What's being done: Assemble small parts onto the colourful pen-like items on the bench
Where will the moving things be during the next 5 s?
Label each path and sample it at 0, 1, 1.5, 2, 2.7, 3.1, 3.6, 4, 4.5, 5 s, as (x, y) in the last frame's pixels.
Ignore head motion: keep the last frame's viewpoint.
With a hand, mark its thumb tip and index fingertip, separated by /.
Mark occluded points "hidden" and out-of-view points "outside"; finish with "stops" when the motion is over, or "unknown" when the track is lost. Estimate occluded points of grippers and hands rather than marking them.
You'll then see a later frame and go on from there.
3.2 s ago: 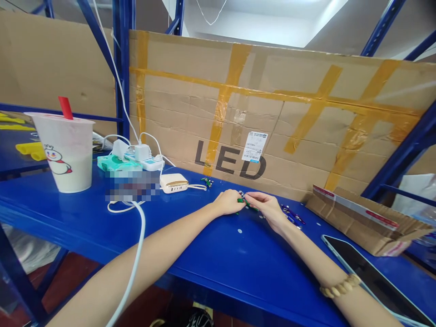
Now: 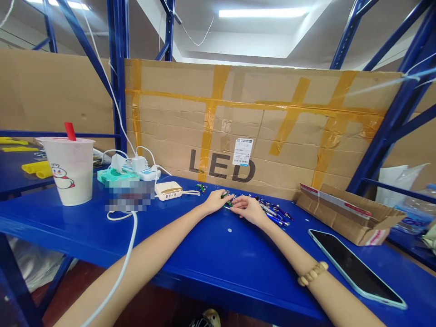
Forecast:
green metallic pen: (225, 194) (225, 195) (226, 194) (231, 196) (230, 197) (228, 198) (207, 191) stops
green metallic pen: (230, 204) (235, 206) (234, 203) (235, 195) (234, 197) (233, 199) (209, 190) stops
left hand: (233, 196)/(225, 201) (233, 197)/(224, 198) (235, 196)/(226, 199) (233, 200)/(232, 202) (229, 201)/(227, 202) (227, 201)/(225, 202) (206, 190)/(207, 186) (233, 205)/(236, 201) stops
right hand: (229, 210)/(232, 205) (232, 208)/(235, 214) (236, 204)/(239, 212) (237, 193)/(234, 201) (235, 200)/(234, 208) (233, 204)/(230, 208) (250, 201)/(246, 197) (247, 203)/(245, 203) (250, 206)/(250, 204) (250, 198)/(248, 198)

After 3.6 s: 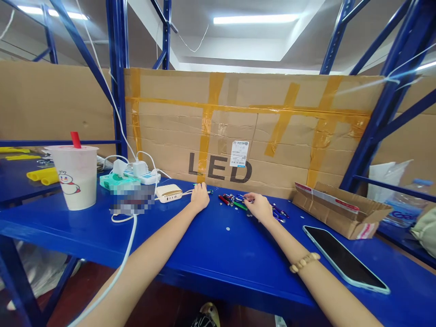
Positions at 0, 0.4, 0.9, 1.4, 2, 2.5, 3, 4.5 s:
green metallic pen: (240, 206) (240, 204) (243, 202) (241, 200) (233, 199) (226, 197) (222, 195) (228, 202)
left hand: (205, 192)/(206, 188) (231, 205)/(234, 201) (233, 206)/(235, 201) (232, 207)/(234, 202) (231, 208)/(232, 202) (229, 197)/(226, 201) (219, 196)/(220, 195) (230, 204)/(228, 203)
right hand: (247, 201)/(244, 197) (245, 203)/(243, 203) (248, 205)/(247, 204) (247, 198)/(245, 198) (236, 200)/(236, 202) (238, 199)/(236, 200) (235, 209)/(233, 209) (238, 208)/(234, 208)

